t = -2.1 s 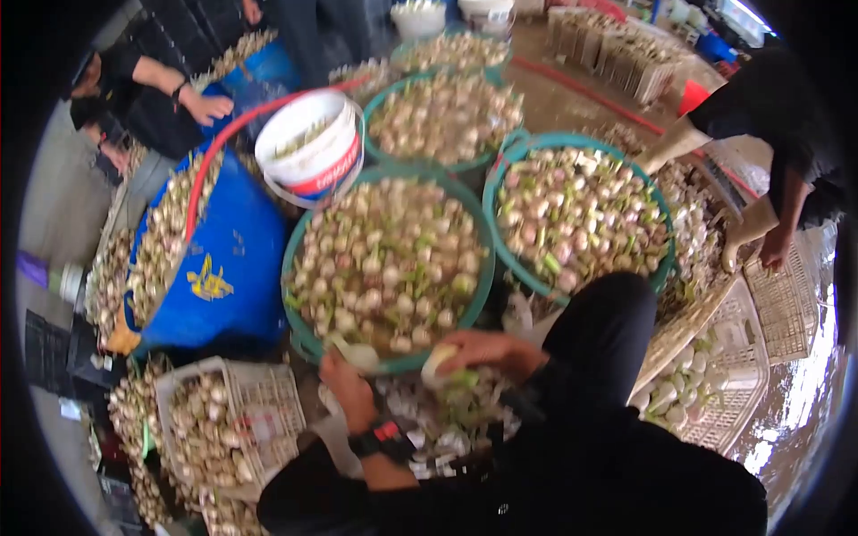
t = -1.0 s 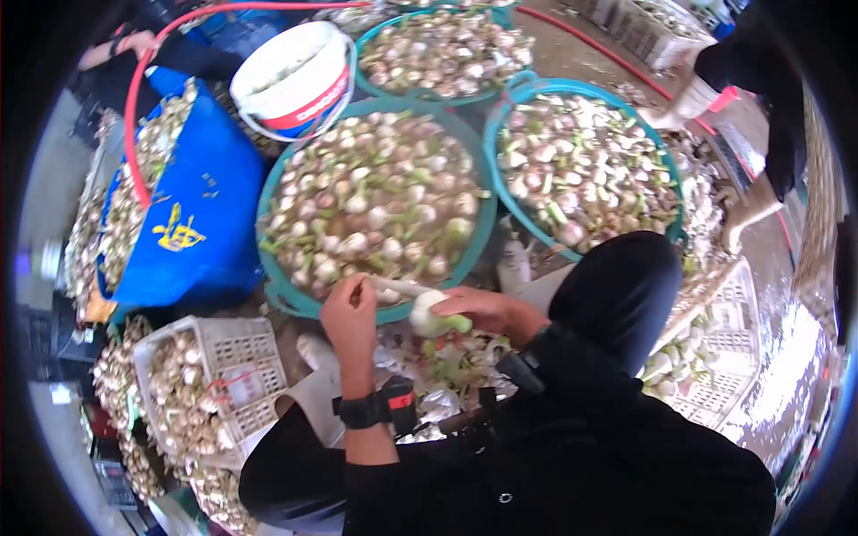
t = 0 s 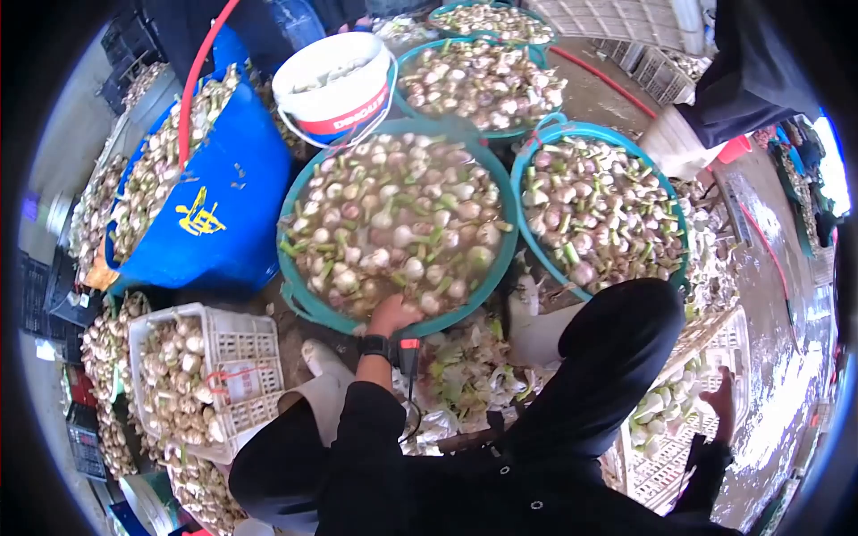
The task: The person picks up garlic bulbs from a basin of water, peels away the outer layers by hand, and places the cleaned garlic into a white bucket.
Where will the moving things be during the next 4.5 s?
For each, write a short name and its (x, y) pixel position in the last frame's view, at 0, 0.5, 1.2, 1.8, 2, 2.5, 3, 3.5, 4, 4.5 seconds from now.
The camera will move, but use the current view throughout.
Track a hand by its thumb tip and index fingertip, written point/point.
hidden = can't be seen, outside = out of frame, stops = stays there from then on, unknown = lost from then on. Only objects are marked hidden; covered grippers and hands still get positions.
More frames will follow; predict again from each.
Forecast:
white garlic bulb with green stem: hidden (397, 283) (444, 288) (452, 289) (450, 291) (454, 300) (459, 318) (456, 301) (455, 307) (471, 299)
left hand: (421, 315)/(405, 298) (416, 291)/(403, 274) (433, 292)/(440, 295) (441, 297)/(438, 297) (438, 299)/(437, 295) (444, 308)/(442, 295) (438, 314)/(436, 301) (432, 292)/(438, 284) (416, 298)/(417, 292) (443, 301)/(442, 304)
right hand: (709, 378)/(722, 358) (492, 275)/(482, 268) (453, 313)/(457, 271) (458, 313)/(459, 271) (459, 316)/(457, 275) (461, 320)/(452, 286) (472, 308)/(449, 302) (448, 312)/(445, 303) (449, 323)/(447, 303) (477, 297)/(467, 286)

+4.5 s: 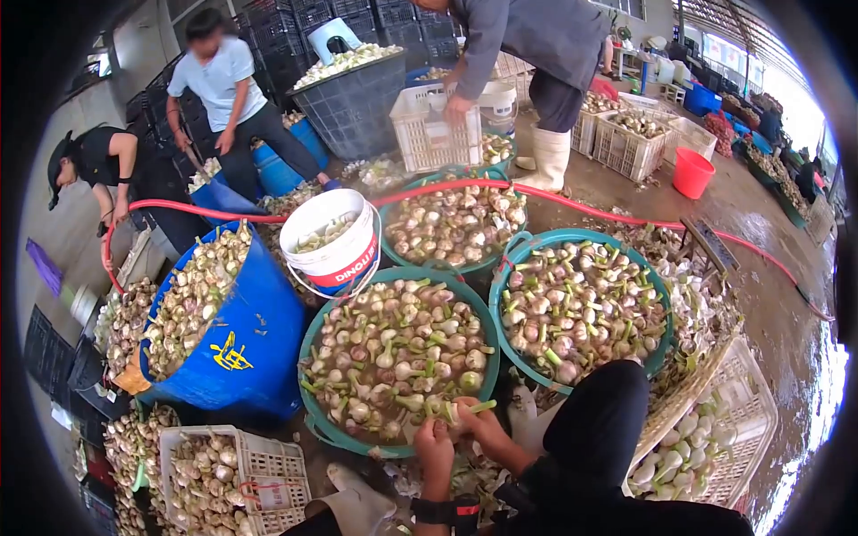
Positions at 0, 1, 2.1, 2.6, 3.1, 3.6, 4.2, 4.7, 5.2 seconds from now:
white garlic bulb with green stem: (456, 415) (463, 424) (447, 421) (466, 445) (460, 450) (462, 453) (463, 441) (462, 444) (465, 457)
white garlic bulb with green stem: hidden hidden (427, 425) (443, 429) (440, 437) (433, 440) (431, 433) (442, 423) (434, 449)
left hand: (432, 420)/(433, 423) (457, 430)/(452, 428) (429, 424)/(433, 427) (427, 429)/(431, 429) (422, 425)/(431, 425) (396, 417)/(405, 425) (425, 435)/(421, 419) (430, 431)/(425, 428) (411, 436)/(407, 439)
right hand: (459, 413)/(453, 406) (466, 403)/(455, 413) (442, 436)/(442, 404) (458, 415)/(441, 419) (448, 423)/(428, 440) (443, 446)/(430, 435) (448, 432)/(439, 432) (453, 417)/(441, 422) (451, 445)/(437, 450)

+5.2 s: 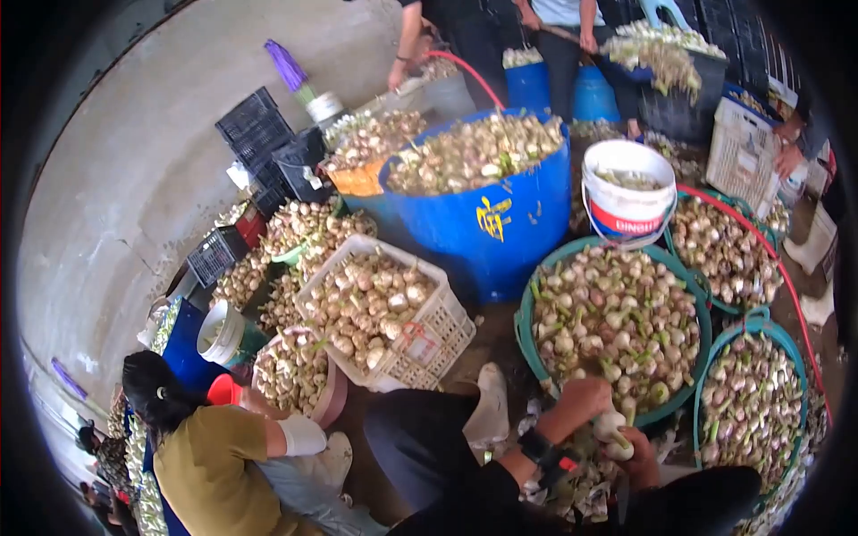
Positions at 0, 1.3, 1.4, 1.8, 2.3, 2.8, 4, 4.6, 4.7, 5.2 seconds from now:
white garlic bulb with green stem: (619, 449) (642, 242) hidden hidden hidden hidden hidden hidden hidden hidden
white garlic bulb with green stem: (609, 423) (646, 231) hidden hidden hidden hidden hidden hidden hidden hidden
white garlic bulb with long green stem: hidden hidden hidden hidden (634, 410) (637, 407) (651, 426) (623, 420) (623, 423) (629, 414)
left hand: (606, 399)/(599, 399) (635, 230)/(643, 232) (629, 185)/(635, 194) (593, 365)/(599, 352) (643, 397)/(637, 399) (636, 411)/(628, 412) (653, 414)/(657, 400) (619, 381)/(614, 387) (607, 374)/(606, 384) (620, 410)/(623, 399)
right hand: (623, 431)/(606, 426) (658, 396)/(655, 384) (653, 396)/(651, 385) (630, 403)/(629, 395) (648, 399)/(633, 396) (651, 405)/(645, 407) (671, 412)/(648, 409) (642, 409)/(629, 399) stops

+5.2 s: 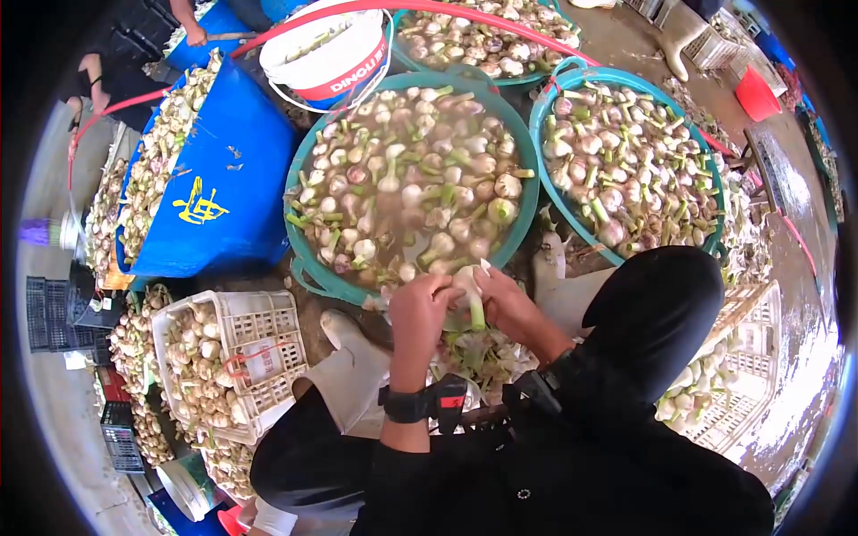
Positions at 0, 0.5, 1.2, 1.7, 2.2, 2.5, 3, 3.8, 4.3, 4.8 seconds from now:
white garlic bulb with long green stem: (468, 285) (466, 297) (470, 318) (467, 312) (470, 308) (468, 317) (472, 307) (477, 303) (473, 295) (474, 295)
left hand: (451, 292)/(445, 277) (435, 280)/(431, 280) (448, 321)/(444, 325) (446, 317)/(442, 303) (438, 308)/(437, 297) (446, 309)/(451, 296) (465, 313)/(463, 301) (464, 304)/(462, 296) (393, 311)/(393, 306) (431, 282)/(433, 283)
right hand: (476, 275)/(463, 269) (477, 299)/(457, 286) (466, 333)/(461, 315) (464, 338)/(457, 316) (463, 332)/(457, 307) (465, 336)/(459, 313) (473, 318)/(474, 296) (481, 309)/(485, 294) (467, 316)/(467, 288) (467, 317)/(465, 288)

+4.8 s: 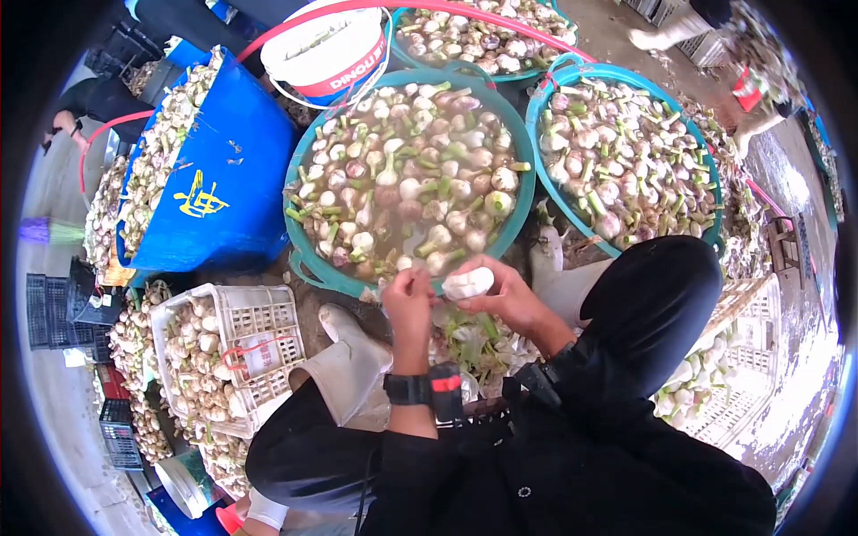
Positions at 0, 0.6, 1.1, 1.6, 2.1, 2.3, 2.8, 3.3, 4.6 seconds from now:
white garlic bulb with long green stem: (469, 283) (470, 229) (458, 228) (458, 227) (455, 262) (461, 268) (463, 284) (470, 295) (469, 300)
white garlic bulb with green stem: hidden hidden hidden (388, 201) (436, 232) (451, 231) (453, 248) (452, 264) (453, 252)
left hand: (427, 271)/(429, 272) (425, 260)/(422, 254) (393, 177)/(381, 168) (378, 205)/(386, 194) (435, 243)/(434, 222) (436, 246)/(433, 236) (436, 256)/(440, 255) (435, 266)/(433, 261) (414, 255)/(413, 251)
right hand: (462, 304)/(460, 275) (463, 225)/(468, 218) (465, 209)/(450, 221) (473, 206)/(449, 216) (454, 217)/(430, 226) (456, 228)/(442, 221) (451, 262)/(449, 232) (461, 253)/(443, 252) (465, 261)/(449, 251)

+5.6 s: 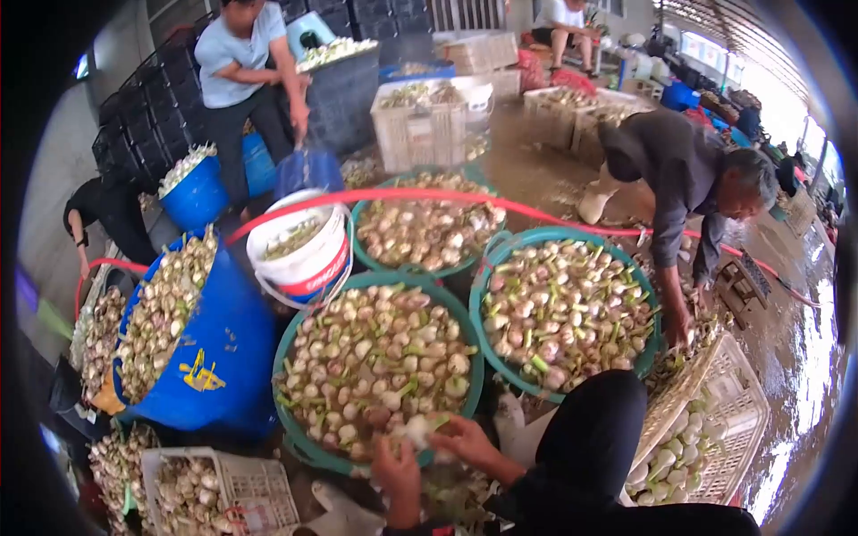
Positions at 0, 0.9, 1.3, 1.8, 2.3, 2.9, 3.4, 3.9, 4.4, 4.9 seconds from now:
white garlic bulb with long green stem: hidden (465, 430) (461, 432) (433, 434) (277, 229) hidden hidden hidden hidden hidden
white garlic bulb with green stem: (420, 430) (443, 412) (438, 415) (427, 423) (281, 220) hidden hidden hidden hidden hidden
purple-skinned garlic bulb: (377, 415) (377, 415) (377, 415) (377, 415) (377, 415) (394, 422) (412, 428) (427, 440) (434, 440) (444, 446)
left hand: (407, 437)/(393, 431) (404, 490)/(398, 486) (441, 446)/(408, 413) (444, 442)/(437, 417) (275, 242)/(271, 253) (388, 423)/(376, 422) (402, 417)/(413, 417) (423, 444)/(426, 448) (426, 451)/(417, 458) (425, 440)/(425, 431)
right hand: (431, 435)/(429, 424) (461, 406)/(453, 402) (457, 407)/(447, 408) (447, 413)/(435, 406) (452, 389)/(443, 385) (429, 435)/(425, 430) (438, 417)/(421, 418) (426, 436)/(424, 423) (440, 422)/(432, 415) (444, 422)/(431, 441)

